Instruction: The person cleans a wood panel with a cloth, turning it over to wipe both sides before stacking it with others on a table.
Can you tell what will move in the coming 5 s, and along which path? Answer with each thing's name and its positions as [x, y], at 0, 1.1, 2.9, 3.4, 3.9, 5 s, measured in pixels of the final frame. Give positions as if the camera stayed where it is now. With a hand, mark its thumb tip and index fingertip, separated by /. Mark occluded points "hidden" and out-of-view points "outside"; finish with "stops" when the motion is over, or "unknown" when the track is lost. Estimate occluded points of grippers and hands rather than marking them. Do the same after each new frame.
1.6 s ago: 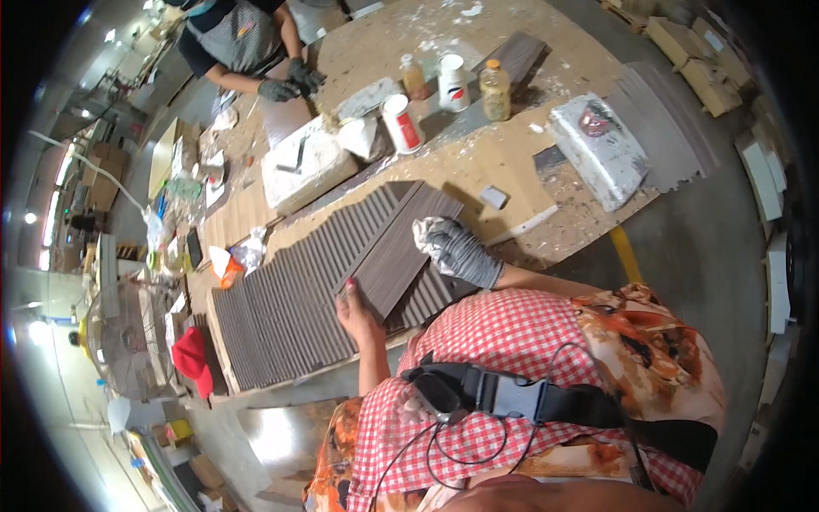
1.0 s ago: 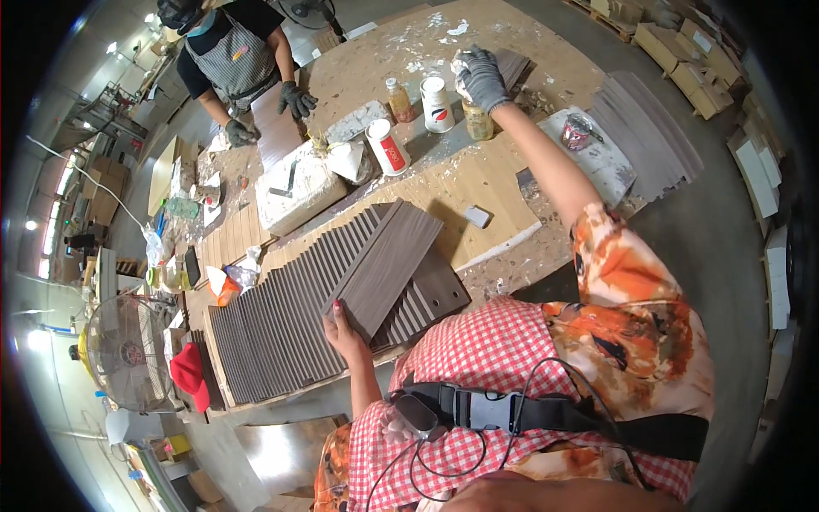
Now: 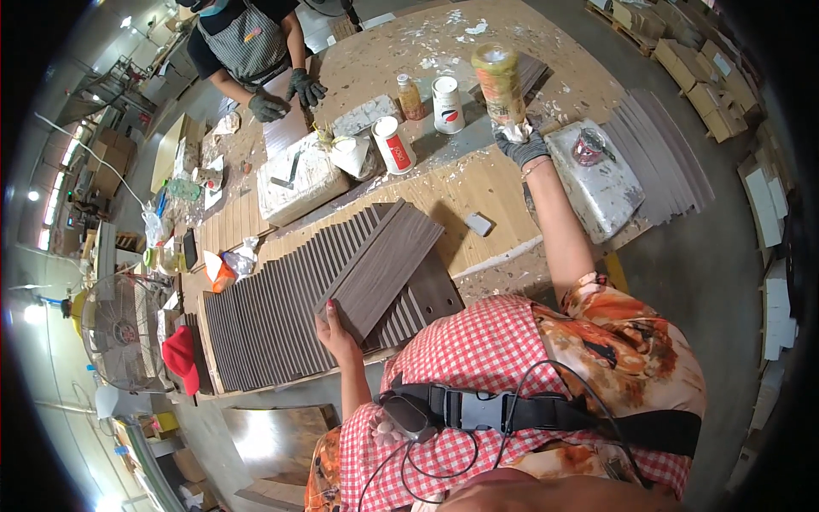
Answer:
grey-brown wood panel: [381, 269] [382, 270] [389, 263] [379, 268] [409, 233] [443, 227]
white cleaning cloth: [514, 132] [368, 178] [418, 173] [419, 226] [354, 266] [496, 257]
orange-capped bottle of yellow liquid: [500, 87] [485, 116] stops
left hand: [329, 309]/[329, 300] [344, 308]/[332, 303] [344, 308]/[338, 301] [332, 304]/[334, 301] [360, 309]/[349, 297] [406, 272]/[387, 267]
right hand: [528, 107]/[506, 100] [370, 191]/[365, 189] [413, 181]/[404, 183] [417, 254]/[411, 241] [369, 289]/[353, 275] [498, 230]/[494, 237]

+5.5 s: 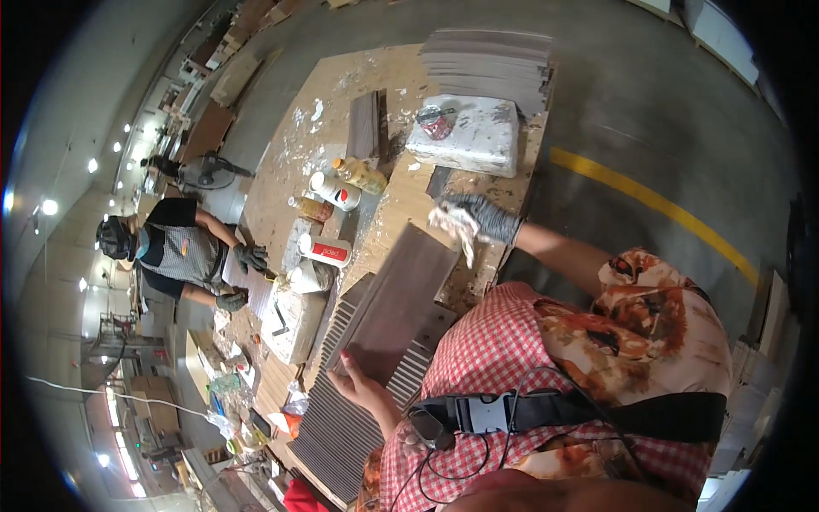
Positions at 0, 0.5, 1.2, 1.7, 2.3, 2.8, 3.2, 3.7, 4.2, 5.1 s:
grey-brown wood panel: [397, 302] [434, 252] [607, 6] [527, 25] [467, 96] [477, 50] [477, 50] [477, 50] [477, 50] [490, 39]
white cleaning cloth: [454, 225] [529, 238] [609, 87] [576, 64] [564, 44] [551, 24] [448, 95] [434, 195] [538, 107] [575, 50]
left hand: [341, 364]/[334, 357] [318, 324]/[371, 287] [440, 174]/[466, 167] [413, 197]/[421, 205] [415, 321]/[389, 331] [445, 352]/[402, 357] [440, 361]/[399, 350] [426, 366]/[399, 353] [401, 260]/[393, 243] [414, 244]/[429, 228]
right hand: [448, 201]/[436, 207] [510, 216]/[498, 216] [617, 62]/[603, 59] [582, 45]/[581, 42] [530, 92]/[533, 85] [554, 16]/[552, 11] [453, 88]/[441, 72] [433, 187]/[426, 179] [509, 74]/[526, 97] [560, 39]/[543, 35]

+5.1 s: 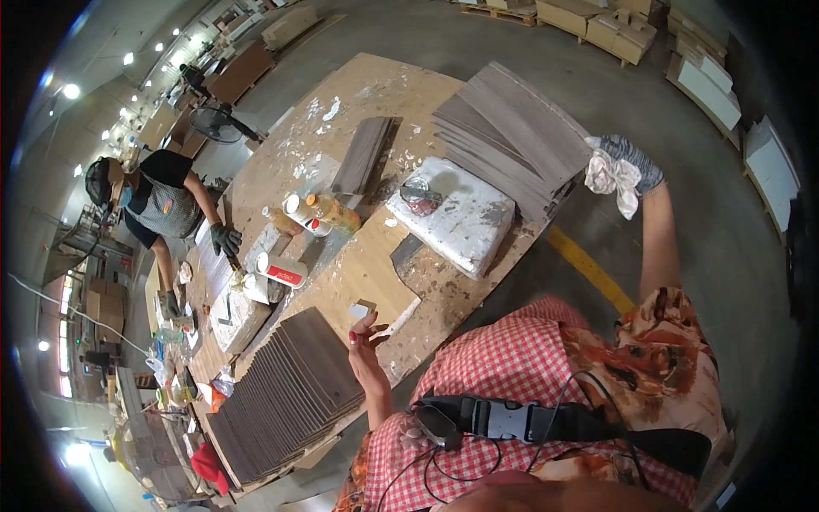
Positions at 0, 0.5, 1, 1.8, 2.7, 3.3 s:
grey-brown wood panel: [527, 123] [521, 129] [510, 125] [498, 132] [511, 134] [511, 134]
white cleaning cloth: [612, 177] [605, 159] [543, 122] [526, 141] [301, 330] [342, 364]
left hand: [349, 336]/[373, 318] [337, 359]/[357, 337] [336, 369]/[351, 346] [340, 385]/[350, 361] [306, 437]/[309, 427] [293, 433]/[299, 422]
right hand: [602, 158]/[587, 145] [594, 126]/[589, 137] [516, 104]/[539, 111] [511, 153]/[517, 103] [304, 323]/[305, 323] [339, 380]/[336, 350]

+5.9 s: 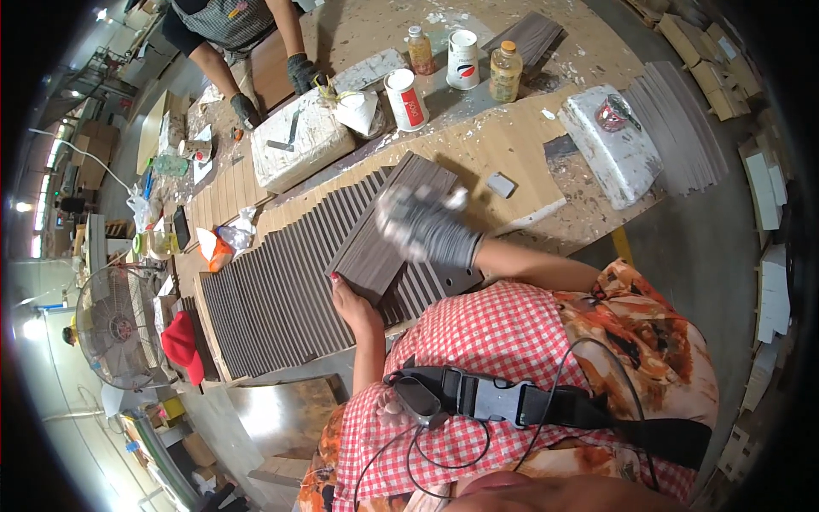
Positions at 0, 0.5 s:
white cleaning cloth: [407, 215] [441, 147]
grey-brown wood panel: [390, 230] [371, 229]
right hand: [414, 214]/[395, 213] [440, 143]/[432, 124]

